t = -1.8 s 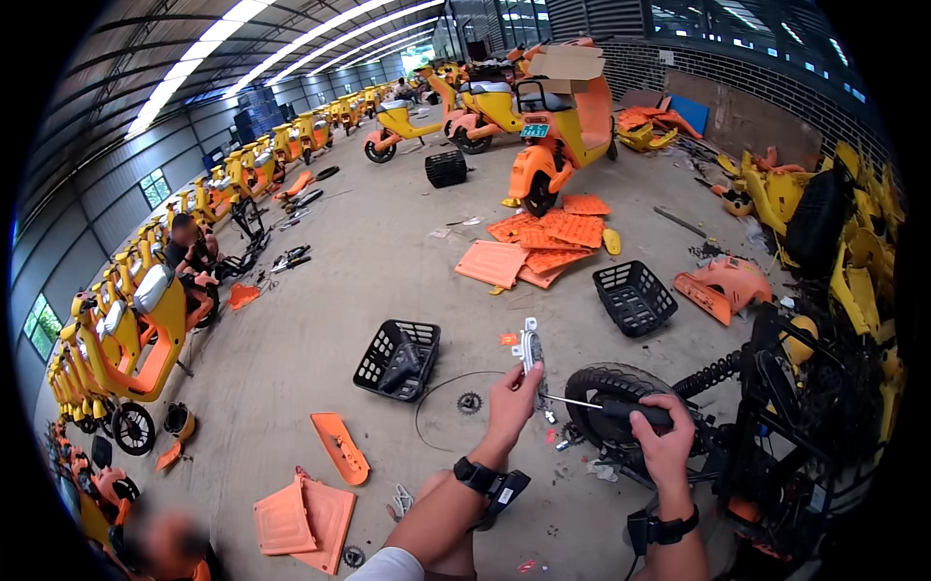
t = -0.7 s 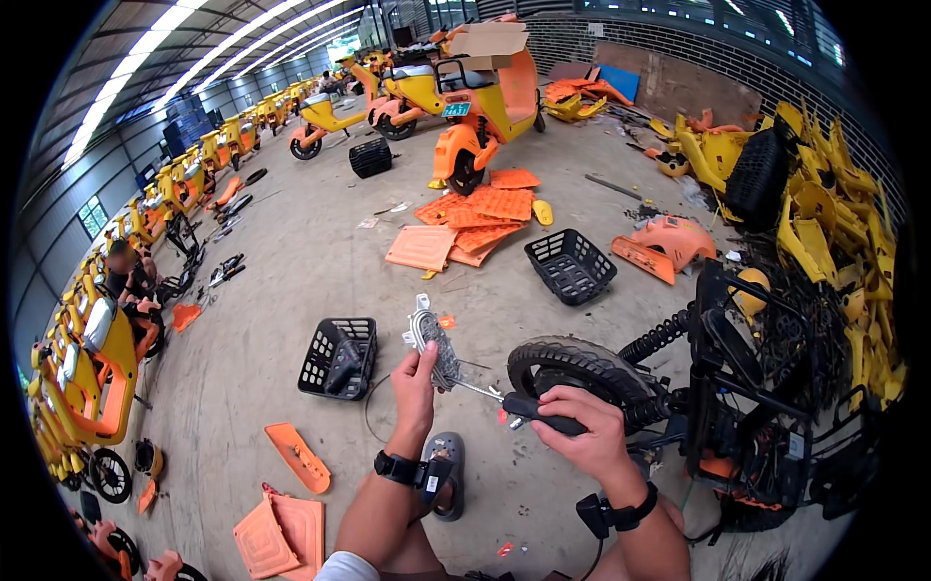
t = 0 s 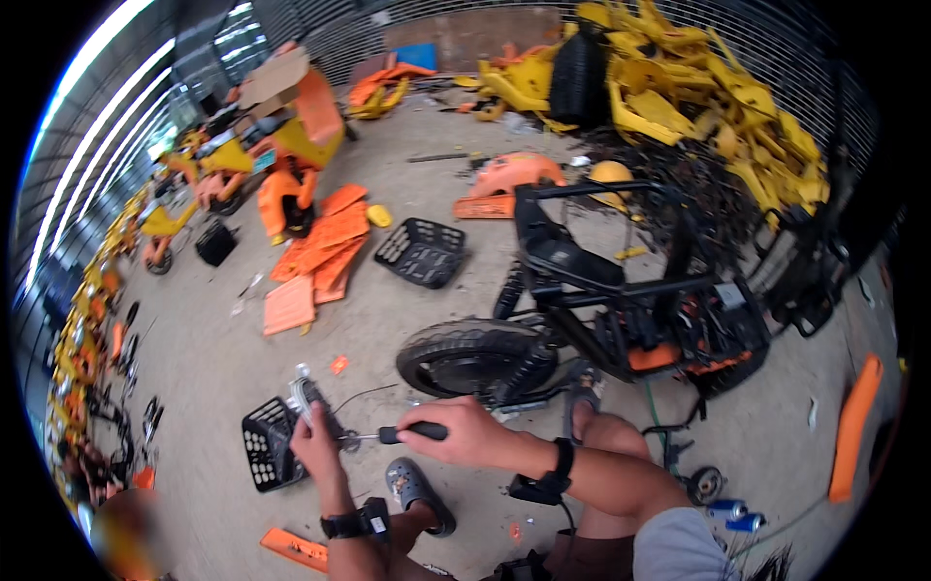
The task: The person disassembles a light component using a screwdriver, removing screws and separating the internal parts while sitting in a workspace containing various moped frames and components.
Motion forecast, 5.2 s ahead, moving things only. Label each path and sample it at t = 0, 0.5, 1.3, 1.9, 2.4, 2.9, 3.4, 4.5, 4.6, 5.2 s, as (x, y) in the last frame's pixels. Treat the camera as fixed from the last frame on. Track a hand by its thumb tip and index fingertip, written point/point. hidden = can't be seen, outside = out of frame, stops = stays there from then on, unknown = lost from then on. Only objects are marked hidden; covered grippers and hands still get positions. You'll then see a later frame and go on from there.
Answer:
oval silver LED light unit: (314, 407) (359, 359) (350, 378) (359, 399) (355, 397) (352, 395) (347, 371) (356, 378) (357, 377) (349, 380)
black and red screwdriver: (393, 434) (449, 405) (425, 389) (447, 384) (442, 389) (430, 399) (440, 386) (444, 394) (444, 393) (435, 401)
left hand: (312, 406)/(325, 415) (361, 363)/(364, 363) (360, 384)/(357, 389) (334, 385)/(356, 387) (337, 387)/(360, 402) (345, 384)/(361, 402) (353, 374)/(363, 380) (363, 383)/(374, 395) (363, 383)/(375, 395) (356, 386)/(366, 393)
right hand: (407, 441)/(404, 426) (455, 419)/(453, 413) (461, 362)/(450, 355) (492, 340)/(479, 348) (488, 340)/(474, 350) (470, 358)/(461, 364) (469, 356)/(468, 358) (470, 367)/(466, 361) (470, 364)/(467, 359) (462, 378)/(459, 366)

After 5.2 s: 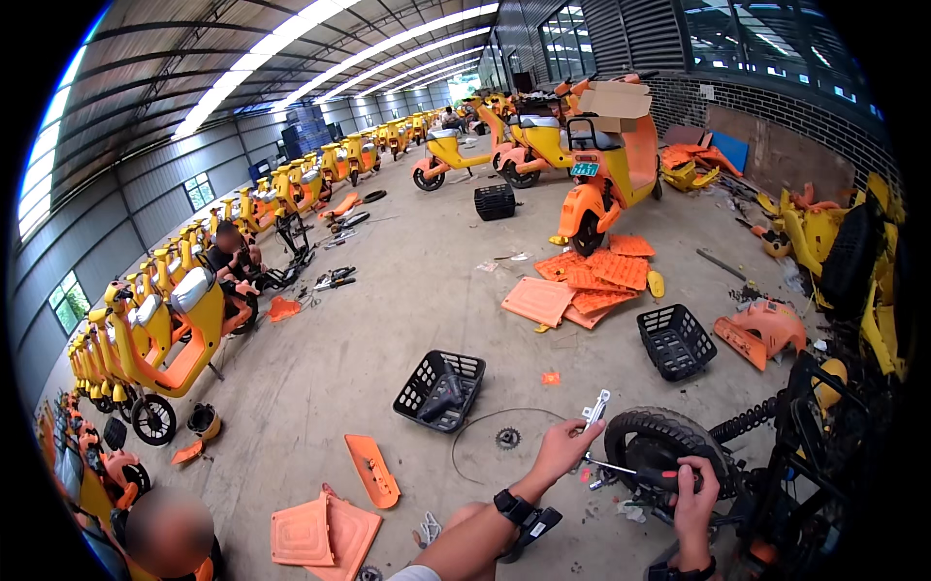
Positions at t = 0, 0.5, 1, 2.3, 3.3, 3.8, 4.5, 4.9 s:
oval silver LED light unit: (595, 414) (601, 416) (598, 416) (589, 414) (580, 424) (581, 427) (592, 432) (582, 428)
left hand: (601, 423)/(593, 432) (607, 424)/(599, 433) (605, 424)/(595, 430) (597, 420)/(593, 431) (587, 417)/(583, 432) (586, 417)/(582, 436) (597, 418)/(593, 437) (584, 414)/(583, 431)
right hand: (680, 474)/(683, 464) (679, 480)/(689, 463) (677, 477)/(687, 461) (676, 476)/(689, 450) (672, 476)/(687, 447) (670, 478)/(684, 451) (690, 476)/(702, 451) (676, 480)/(691, 450)

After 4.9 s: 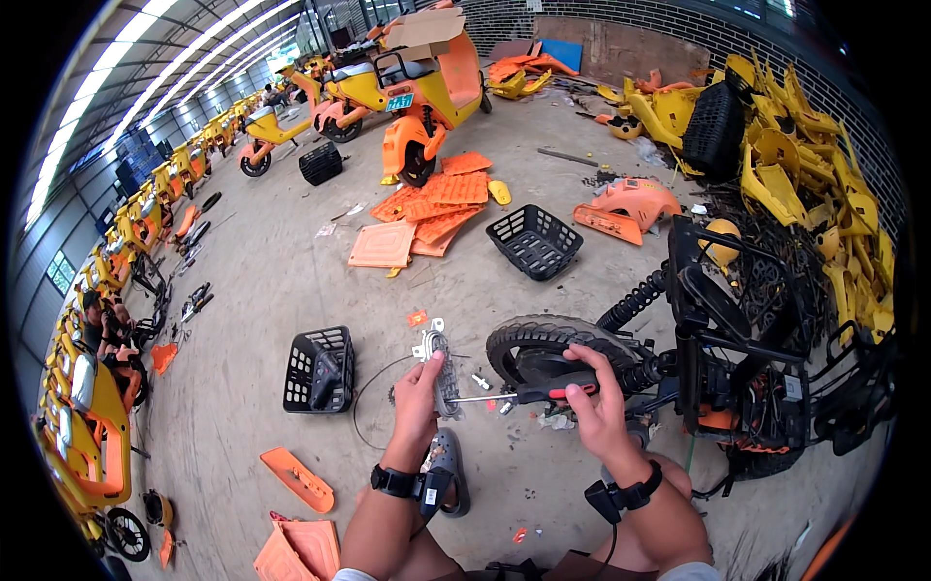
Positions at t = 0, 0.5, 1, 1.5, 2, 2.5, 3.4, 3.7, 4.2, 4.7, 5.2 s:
left hand: (436, 352)/(445, 370) (441, 357)/(452, 366) (450, 354)/(457, 370) (436, 356)/(441, 376) (437, 355)/(443, 376) (455, 356)/(456, 379) (433, 357)/(438, 375) (443, 356)/(446, 376) (456, 356)/(459, 375) (435, 356)/(439, 375) (445, 357)/(448, 375)
right hand: (568, 392)/(572, 355) (573, 396)/(579, 349) (575, 390)/(582, 354) (564, 386)/(567, 359) (567, 394)/(571, 360) (582, 389)/(589, 358) (556, 394)/(566, 368) (562, 394)/(573, 365) (573, 391)/(585, 366) (549, 397)/(558, 375) (552, 394)/(560, 389)

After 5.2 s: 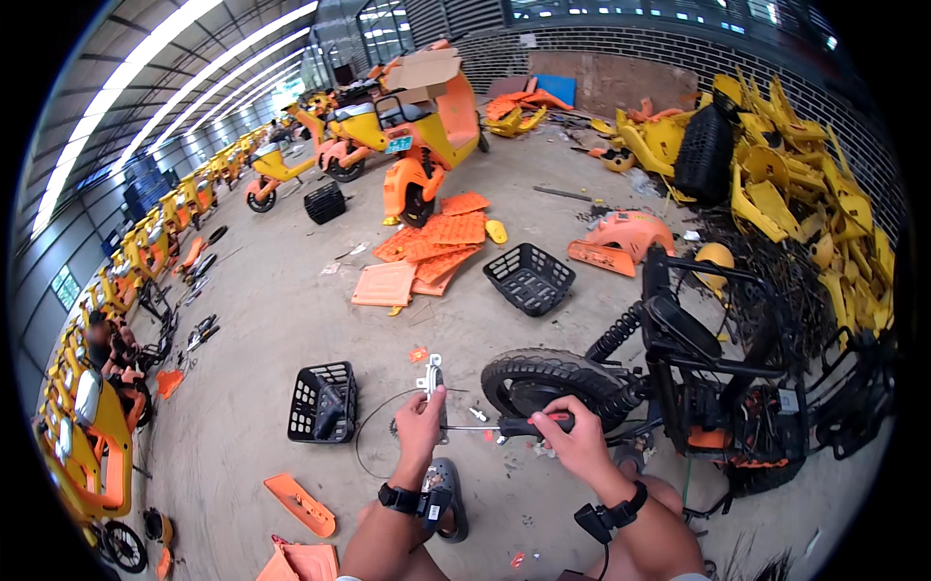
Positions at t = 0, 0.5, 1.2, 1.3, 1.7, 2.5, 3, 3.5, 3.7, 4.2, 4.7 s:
black and red screwdriver: (511, 427) (520, 426) (512, 427) (513, 426) (517, 434) (507, 444) (506, 446) (500, 447) (498, 451) (516, 437) (521, 425)
left hand: (439, 389)/(442, 405) (438, 388)/(442, 405) (408, 386)/(428, 408) (407, 384)/(430, 404) (414, 383)/(436, 404) (409, 388)/(425, 416) (415, 394)/(419, 423) (408, 385)/(419, 414) (403, 388)/(412, 418) (391, 382)/(420, 384) (400, 382)/(434, 382)
right hand: (536, 421)/(545, 416) (538, 427)/(548, 420) (529, 430)/(539, 428) (531, 432)/(542, 423) (532, 448)/(544, 425) (522, 456)/(526, 436) (517, 452)/(520, 447) (512, 459)/(515, 439) (507, 462)/(513, 445) (527, 442)/(527, 439) (529, 439)/(538, 419)

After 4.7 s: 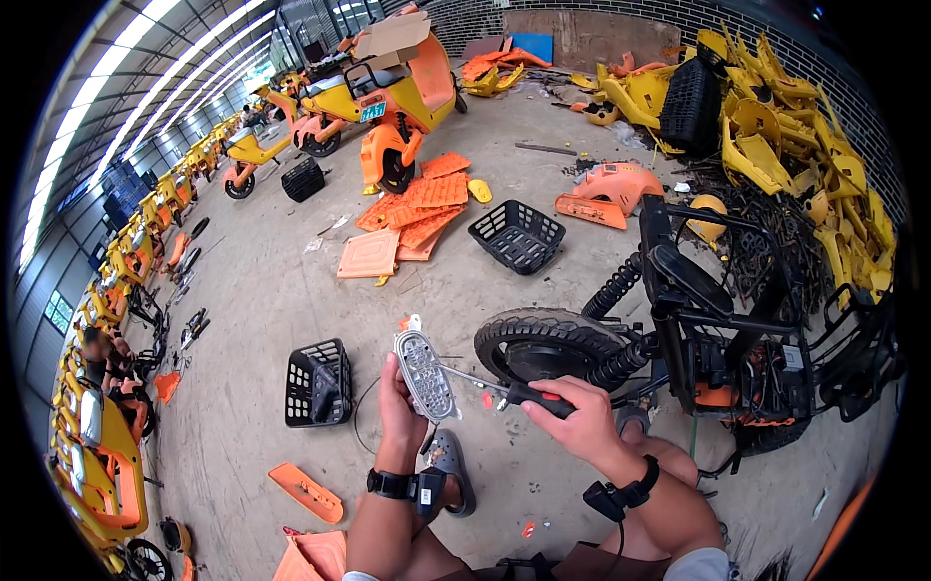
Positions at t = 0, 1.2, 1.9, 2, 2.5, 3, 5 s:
oval silver LED light unit: (423, 375) (438, 376) (434, 463) (444, 470) (483, 446) (489, 454) (495, 448)
black and red screwdriver: (519, 394) (518, 418) (576, 513) (579, 507) (592, 506) (570, 493) (576, 474)
left hand: (385, 356)/(422, 353) (437, 383)/(444, 384) (401, 465)/(425, 467) (414, 479)/(437, 474) (473, 463)/(470, 434) (485, 456)/(473, 433) (503, 454)/(498, 442)
right hand: (529, 409)/(537, 385) (536, 431)/(538, 413) (596, 525)/(598, 544) (594, 517)/(593, 535) (609, 508)/(593, 509) (585, 511)/(579, 488) (601, 471)/(600, 463)

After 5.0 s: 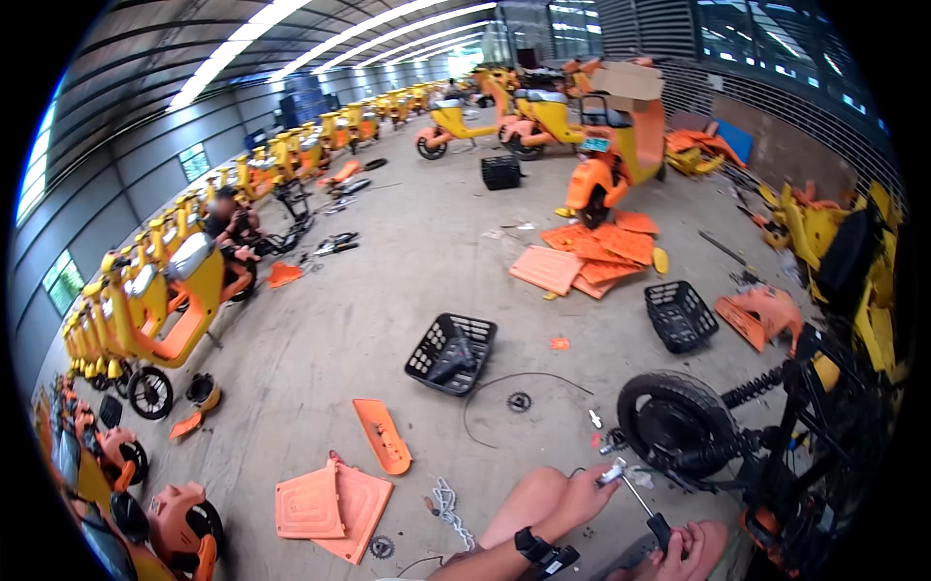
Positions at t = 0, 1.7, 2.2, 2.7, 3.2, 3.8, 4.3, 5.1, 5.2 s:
oval silver LED light unit: (612, 472) (587, 474) (596, 474) stops
right hand: (678, 525)/(677, 520) (655, 534)/(667, 521) (651, 539)/(674, 522) (669, 532)/(675, 522) (667, 532)/(666, 527) stops

